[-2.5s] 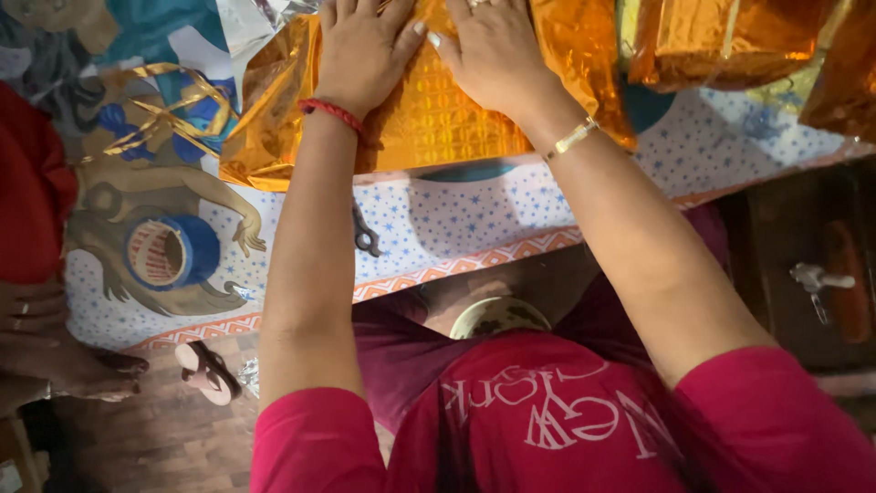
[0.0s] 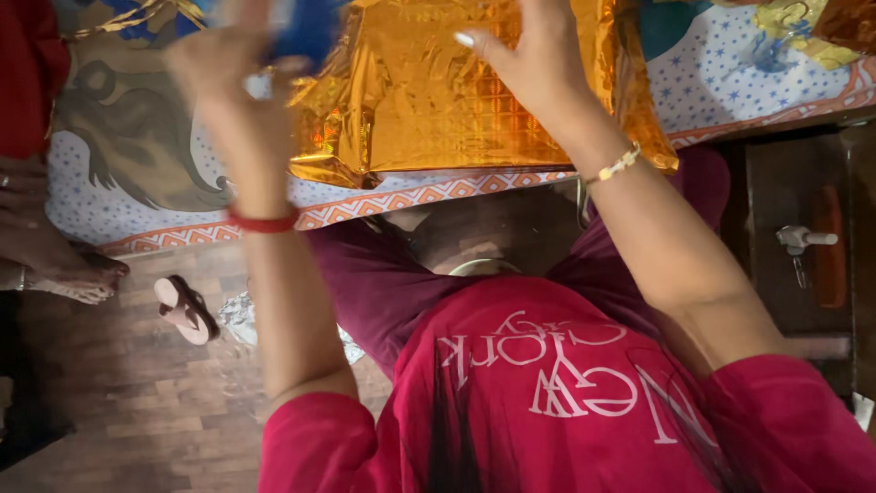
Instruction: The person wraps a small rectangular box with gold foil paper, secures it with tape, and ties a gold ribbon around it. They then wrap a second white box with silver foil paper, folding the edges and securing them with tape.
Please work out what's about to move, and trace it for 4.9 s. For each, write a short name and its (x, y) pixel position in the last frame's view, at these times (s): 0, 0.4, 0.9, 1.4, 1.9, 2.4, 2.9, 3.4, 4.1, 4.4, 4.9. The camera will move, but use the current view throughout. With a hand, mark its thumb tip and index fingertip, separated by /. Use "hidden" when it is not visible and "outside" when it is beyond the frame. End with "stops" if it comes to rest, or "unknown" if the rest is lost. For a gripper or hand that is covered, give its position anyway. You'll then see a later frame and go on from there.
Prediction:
blue tape roll: (298, 27) (494, 33) (496, 42) (513, 29) (512, 68) (505, 56) (507, 52) (512, 46) (526, 47) (522, 36) (538, 15)
black-handled scissors: hidden hidden hidden hidden (246, 129) (165, 155) (348, 102) (436, 97) (449, 70) (446, 47) (395, 20)
gold foil wrapping sheet: (465, 89) (456, 90) (449, 92) (442, 102) (455, 119) stops
left hand: (294, 73)/(269, 33) (276, 144)/(266, 137) (351, 142)/(317, 111) (305, 120)/(287, 103) (257, 172)/(238, 159) (195, 172)/(172, 155) (434, 131)/(397, 92) (511, 124)/(482, 96) (530, 107)/(498, 74) (523, 87)/(493, 60) (433, 108)/(400, 38)
right hand: (477, 23)/outside (509, 44)/outside (462, 121)/(482, 40) (486, 71)/(478, 15) (528, 47)/(536, 38) (522, 24)/(531, 23) (522, 20)/(538, 26) (530, 13)/(549, 20) (535, 14)/(553, 12) (538, 30)/(554, 36) outside

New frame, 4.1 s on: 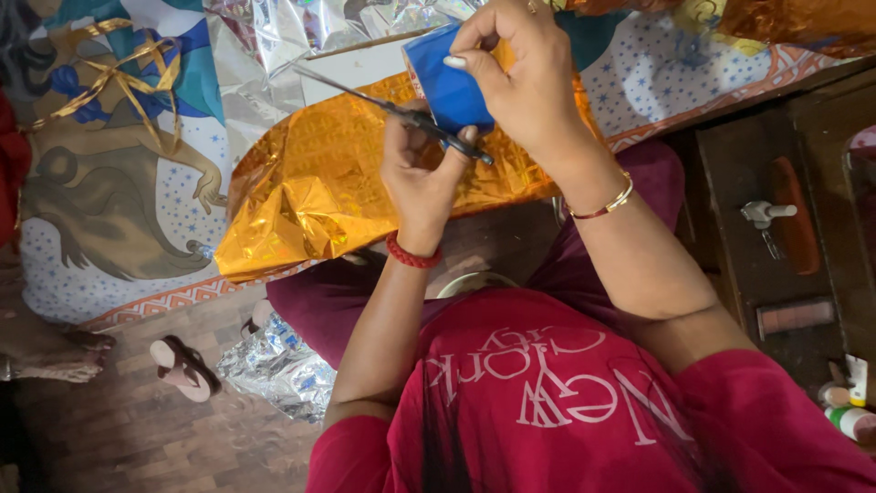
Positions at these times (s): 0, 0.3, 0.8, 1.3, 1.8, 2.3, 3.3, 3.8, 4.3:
blue tape roll: (449, 85) (441, 77) (448, 58) (451, 67) stops
black-handled scissors: (390, 108) (384, 88) (327, 73) (346, 126) (364, 102) (372, 92) (337, 106) (334, 99) (352, 89)
left hand: (472, 133)/(437, 107) (461, 116)/(429, 95) (379, 149)/(333, 91) (306, 186)/(309, 120) (317, 167)/(328, 101) (318, 140)/(333, 101) (286, 169)/(297, 102) (283, 160)/(297, 97) (291, 134)/(314, 80)
right hand: (457, 49)/(472, 46) (458, 67)/(472, 72) (457, 9)/(467, 8) outside outside (445, 4)/(450, 6) (453, 28)/outside (455, 29)/outside (456, 30)/outside

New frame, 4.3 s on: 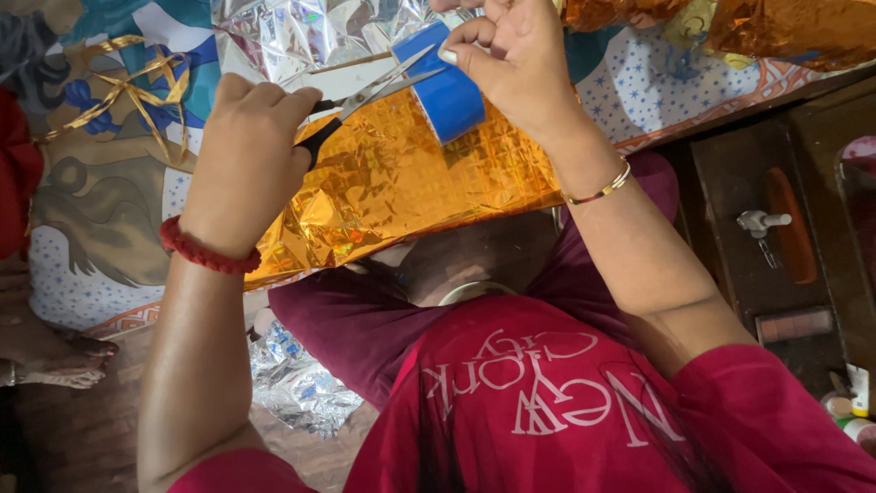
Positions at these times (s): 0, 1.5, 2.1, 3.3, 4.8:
blue tape roll: (439, 84) (437, 81) (438, 84) (437, 81) (434, 65)
black-handled scissors: (350, 104) (345, 60) (344, 107) (328, 79) (375, 41)
left hand: (292, 148)/(314, 96) (409, 115)/(353, 72) (298, 168)/(308, 104) (267, 137)/(280, 96) (428, 58)/(421, 84)
right hand: (449, 46)/outside (437, 21)/(433, 21) (429, 21)/(431, 15) (502, 34)/outside outside

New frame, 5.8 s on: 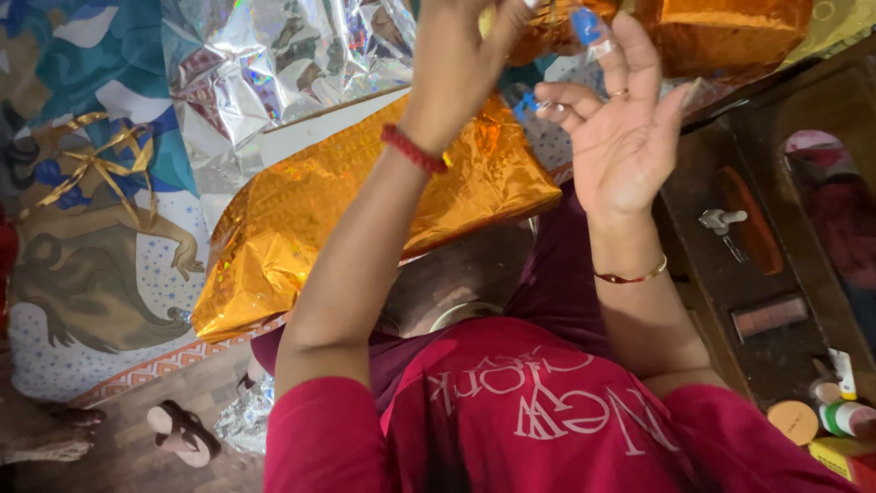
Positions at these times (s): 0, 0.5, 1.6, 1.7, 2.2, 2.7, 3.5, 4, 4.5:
gold foil wrapping sheet: (376, 185) (376, 185) (366, 181) (368, 178) (368, 180) (372, 180) (375, 172) (377, 176) (397, 166)
small piece of blue tape: (587, 26) (404, 106) hidden hidden hidden hidden hidden hidden hidden
small piece of blue tape: (527, 104) (488, 170) hidden hidden hidden hidden hidden hidden hidden
right hand: (693, 93)/(620, 34) (549, 126)/(543, 46) (413, 189)/(411, 114) (405, 196)/(402, 119) (401, 179)/(397, 85) (401, 176)/(399, 82) (398, 174)/(397, 79) (396, 170)/(393, 78) (503, 157)/(514, 105)

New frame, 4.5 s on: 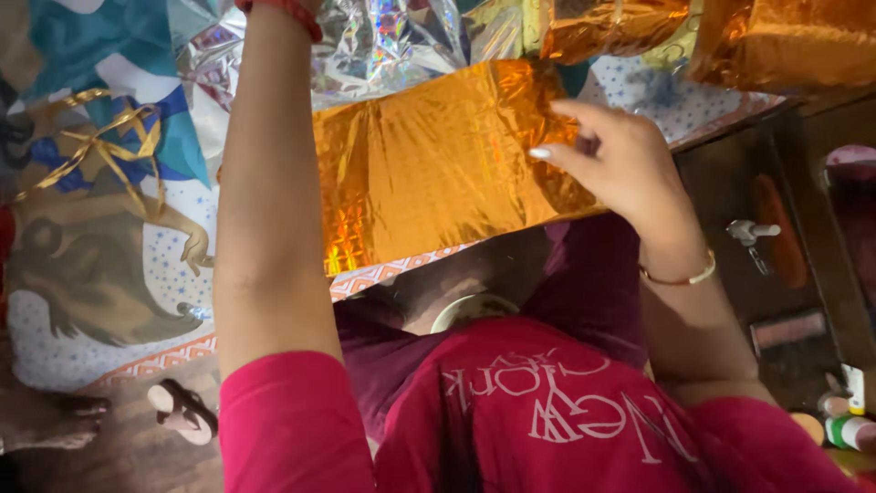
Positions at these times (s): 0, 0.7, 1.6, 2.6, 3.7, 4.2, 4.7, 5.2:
gold foil wrapping sheet: (431, 157) (433, 158) (388, 167) (408, 171) (398, 171) (401, 178) (400, 171) (394, 168)
left hand: (364, 14)/(356, 3) (407, 25)/(390, 20) (478, 193)/(482, 177) (471, 228)/(481, 212) (391, 228)/(395, 204) (354, 246)/(356, 229) (365, 252)/(347, 239) (437, 239)/(422, 187)
right hand: (541, 154)/(556, 101) (566, 167)/(574, 134) (578, 122)/(583, 113) (620, 91)/(619, 86) (491, 267)/(501, 187) (503, 225)/(498, 181) (498, 213)/(495, 169) (495, 202)/(490, 161)

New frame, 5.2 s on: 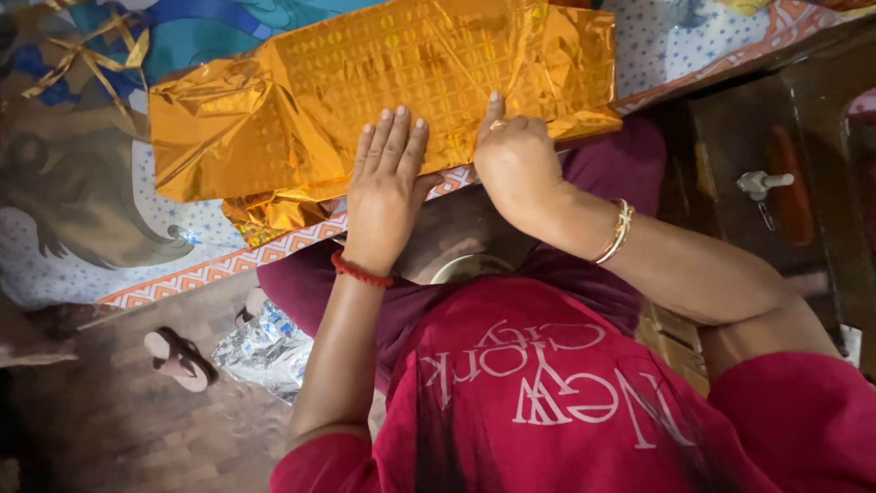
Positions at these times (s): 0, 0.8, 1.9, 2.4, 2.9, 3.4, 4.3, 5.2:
gold foil wrapping sheet: (390, 99) (384, 97) (387, 95) (388, 96) (379, 97) (369, 107) (369, 97) (410, 88)
small piece of blue tape: hidden (430, 101) (420, 133) (372, 148) (414, 141) hidden hidden (424, 158)
left hand: (435, 180)/(420, 120) (440, 173)/(424, 131) (403, 136)/(399, 140) (360, 146)/(358, 144) (394, 144)/(396, 150) (405, 150)/(395, 150) (435, 178)/(395, 129) (327, 108)/(273, 95)
right hand: (499, 142)/(496, 94) (533, 33)/(454, 28) (439, 127)/(436, 84) (449, 168)/(440, 112) (440, 159)/(435, 116) (429, 164)/(425, 120) (440, 161)/(425, 135) (442, 172)/(435, 138)

